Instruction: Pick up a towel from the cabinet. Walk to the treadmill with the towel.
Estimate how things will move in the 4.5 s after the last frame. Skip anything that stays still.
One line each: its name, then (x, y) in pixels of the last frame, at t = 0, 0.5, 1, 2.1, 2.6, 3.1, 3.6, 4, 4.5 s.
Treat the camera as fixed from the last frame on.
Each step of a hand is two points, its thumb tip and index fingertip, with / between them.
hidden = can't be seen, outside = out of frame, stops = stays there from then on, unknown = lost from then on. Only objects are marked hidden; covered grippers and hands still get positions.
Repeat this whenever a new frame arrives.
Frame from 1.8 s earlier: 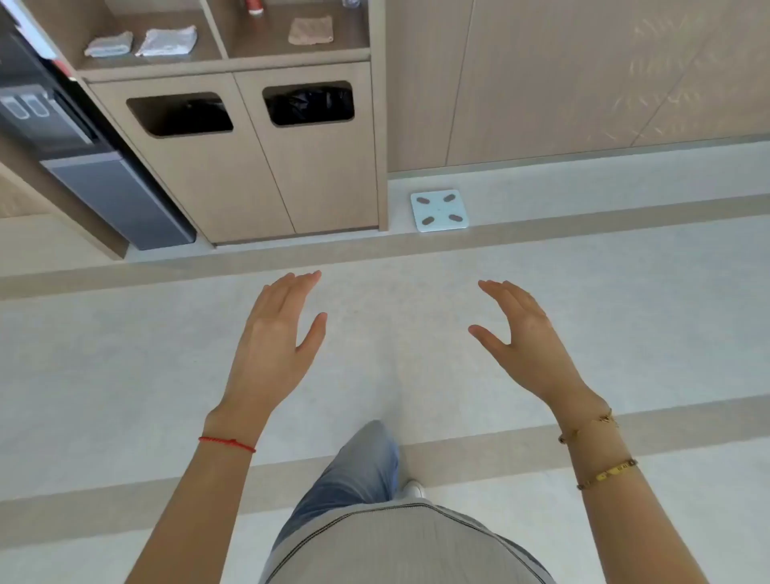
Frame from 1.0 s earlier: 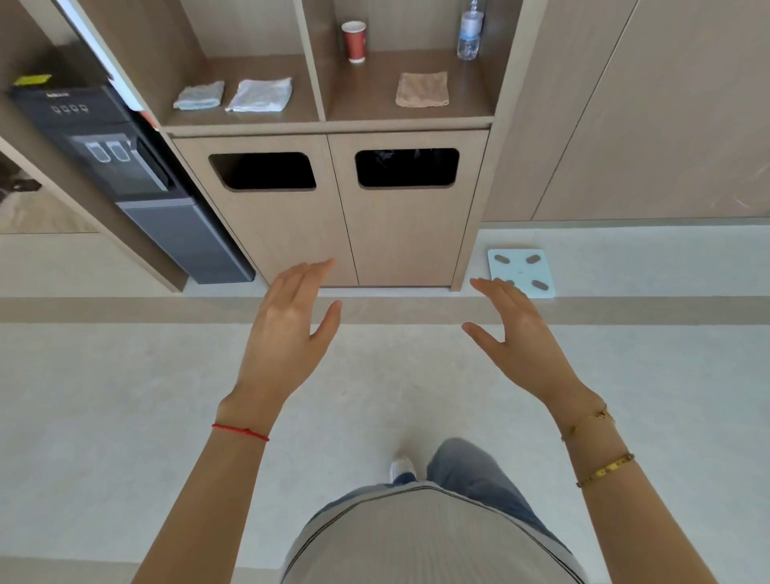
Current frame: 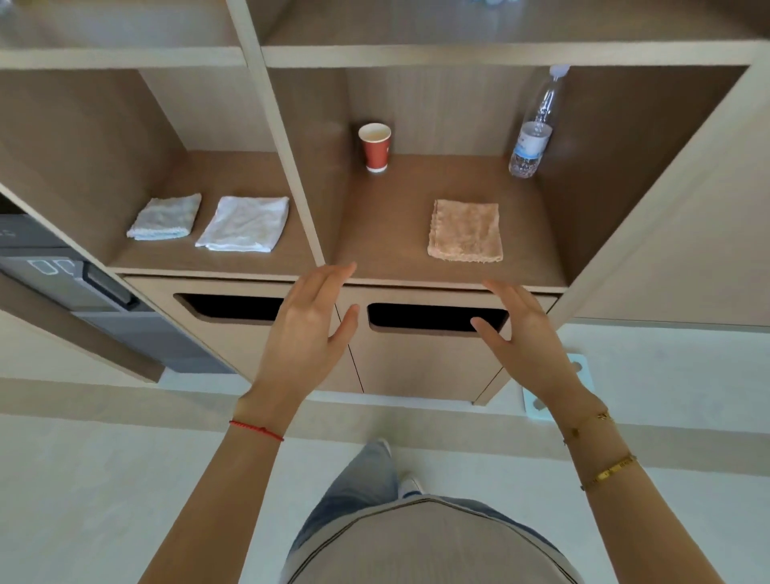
tan towel: (466, 230) (466, 230) (464, 228) (489, 269) (489, 412) outside hidden hidden hidden
left hand: (350, 307)/(347, 268) (395, 239)/(394, 216) (407, 253)/(401, 233) (406, 274)/(410, 254) (411, 342)/(426, 323) outside/(586, 581) outside unknown
right hand: (476, 320)/(483, 284) (471, 239)/(487, 221) (469, 231)/(498, 221) (503, 266)/(519, 252) (508, 423)/(535, 414) outside unknown

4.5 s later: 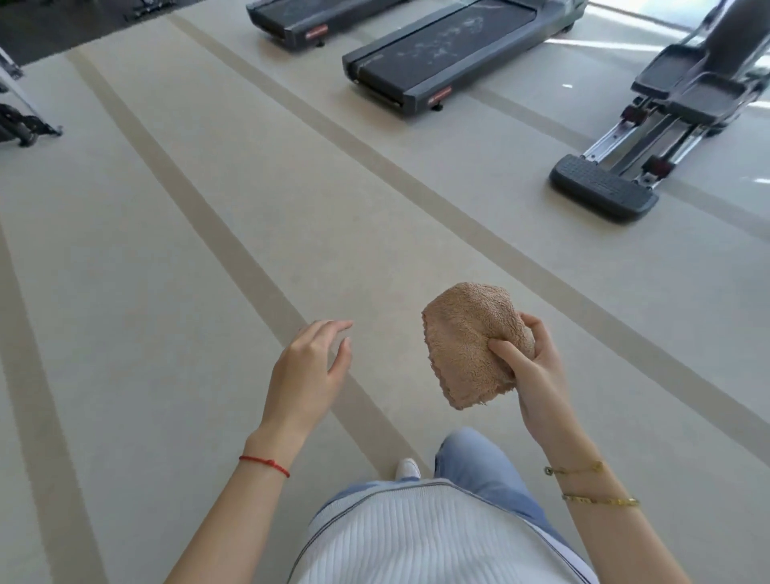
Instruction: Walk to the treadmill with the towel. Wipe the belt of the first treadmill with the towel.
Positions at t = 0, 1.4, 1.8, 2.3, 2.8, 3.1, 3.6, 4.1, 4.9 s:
tan towel: (474, 342) outside outside outside outside outside outside outside (410, 55)
left hand: (343, 341)/(348, 326) outside outside outside outside outside outside (404, 6)/(401, 5) (397, 72)/(391, 69)
right hand: (490, 341)/(504, 317) (492, 2)/outside outside outside outside outside outside outside (410, 60)/(404, 56)

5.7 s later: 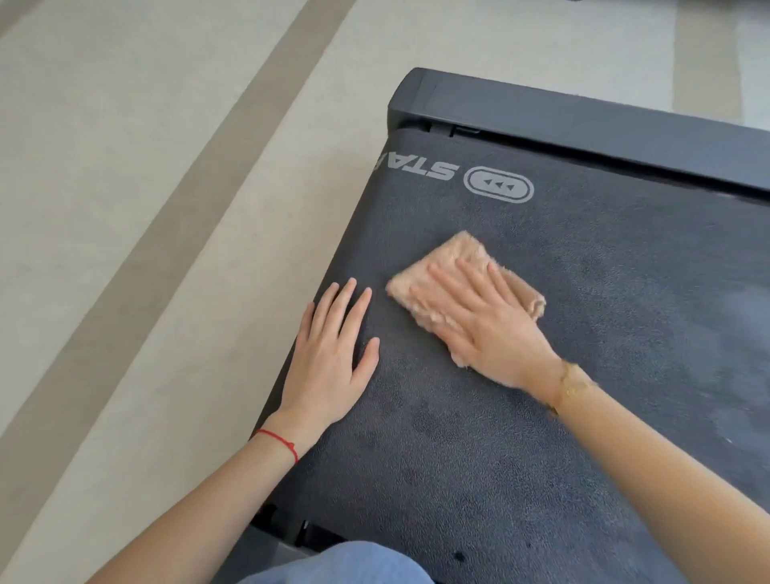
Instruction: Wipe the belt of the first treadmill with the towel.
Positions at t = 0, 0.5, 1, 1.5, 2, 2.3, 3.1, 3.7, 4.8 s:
tan towel: (463, 293) (455, 249) (448, 183) (461, 157) (459, 227) (428, 291) (330, 433) (432, 401) (529, 187)
left hand: (372, 337)/(362, 292) (368, 336)/(352, 290) (368, 335)/(353, 289) (368, 333)/(353, 288) (368, 334)/(352, 289) (340, 416)/(306, 350) (311, 519)/(237, 431) (329, 398)/(321, 347) (410, 303)/(411, 263)
right hand: (438, 321)/(424, 285) (424, 269)/(416, 235) (416, 197)/(416, 166) (429, 170)/(432, 140) (430, 245)/(422, 208) (404, 314)/(390, 278) (317, 469)/(289, 424) (407, 426)/(393, 379) (497, 193)/(497, 163)

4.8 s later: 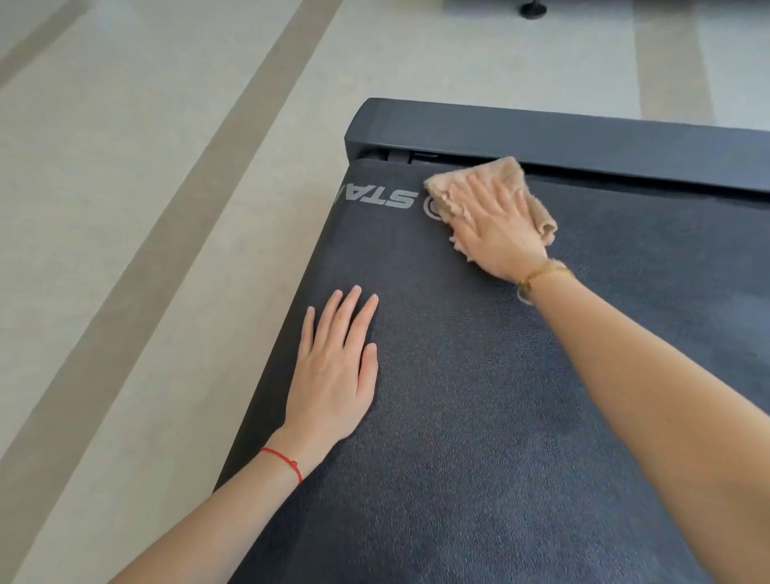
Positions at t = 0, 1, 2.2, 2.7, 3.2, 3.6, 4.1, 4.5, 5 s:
tan towel: (490, 206) (537, 235) (538, 293) (517, 329) (519, 358) (506, 420) (478, 508) (471, 542) (514, 498)
right hand: (456, 215)/(456, 184) (501, 250)/(501, 213) (519, 309)/(508, 271) (469, 357)/(480, 300) (481, 388)/(479, 333) (479, 454)/(464, 395) (458, 555)/(435, 488) outside/(423, 521) (481, 533)/(469, 450)

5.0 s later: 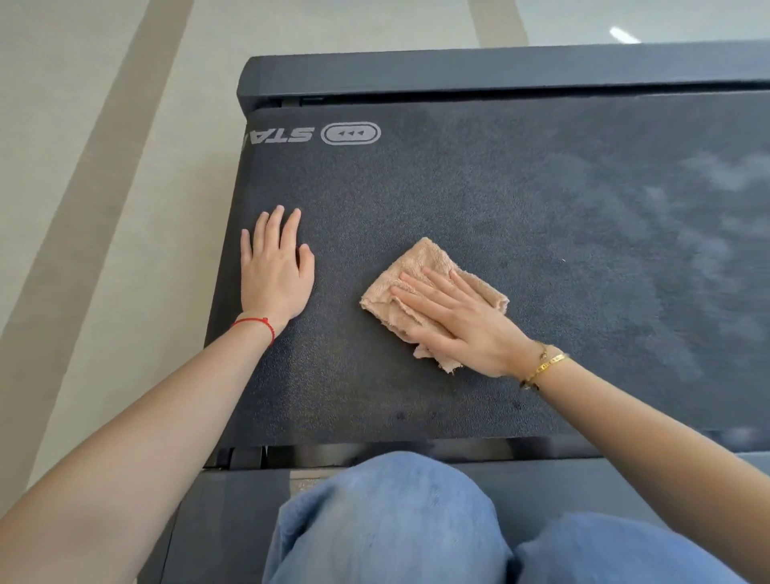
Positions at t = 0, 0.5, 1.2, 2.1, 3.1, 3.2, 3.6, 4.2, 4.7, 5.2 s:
tan towel: (431, 301) (440, 272) (467, 158) (481, 122) (525, 177) (496, 206) (549, 237) (475, 341) (421, 368) (522, 332)
left hand: (300, 244)/(293, 211) (336, 241)/(327, 206) (375, 219)/(363, 188) (374, 217)/(363, 185) (373, 218)/(362, 185) (373, 219)/(363, 186) (375, 221)/(366, 190) (374, 236)/(369, 204) stops
right hand: (413, 327)/(395, 286) (420, 302)/(403, 258) (445, 170)/(442, 142) (453, 126)/(451, 101) (493, 186)/(493, 157) (468, 221)/(463, 189) (515, 247)/(519, 213) (453, 358)/(446, 316) (399, 399)/(382, 354) (486, 348)/(482, 306)

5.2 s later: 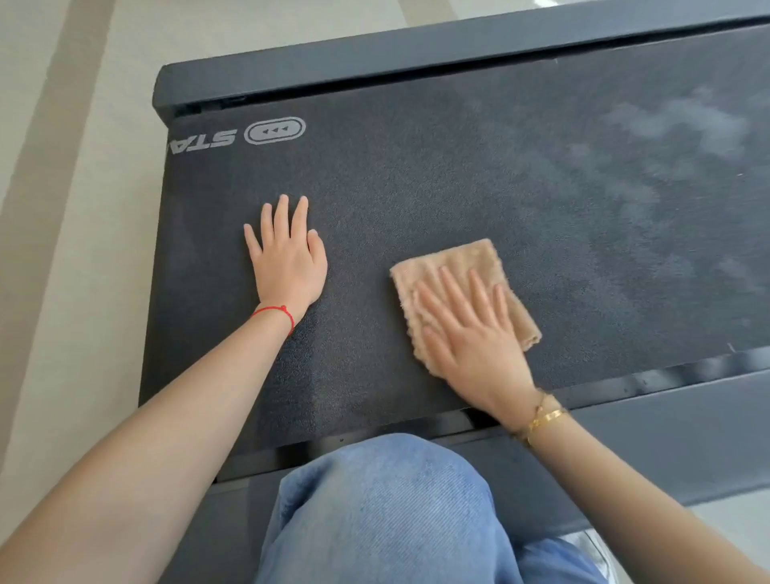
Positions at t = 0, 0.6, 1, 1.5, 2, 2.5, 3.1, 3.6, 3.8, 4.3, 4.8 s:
tan towel: (462, 305) (472, 230) (488, 136) (483, 94) (506, 99) (492, 165) (459, 114) (518, 89) (478, 105) (528, 93) (559, 163)
left hand: (309, 231)/(298, 198) (354, 221)/(342, 187) (385, 193)/(371, 163) (385, 191)/(371, 161) (385, 191)/(370, 161) (382, 194)/(370, 161) (401, 176)/(383, 145) stops
right hand: (428, 326)/(422, 285) (439, 242)/(437, 205) (461, 142)/(459, 115) (456, 103)/(451, 77) (479, 109)/(476, 81) (465, 186)/(455, 155) (430, 124)/(427, 97) (487, 96)/(493, 70) (448, 118)/(445, 88) (496, 104)/(500, 78) (526, 179)/(526, 142)

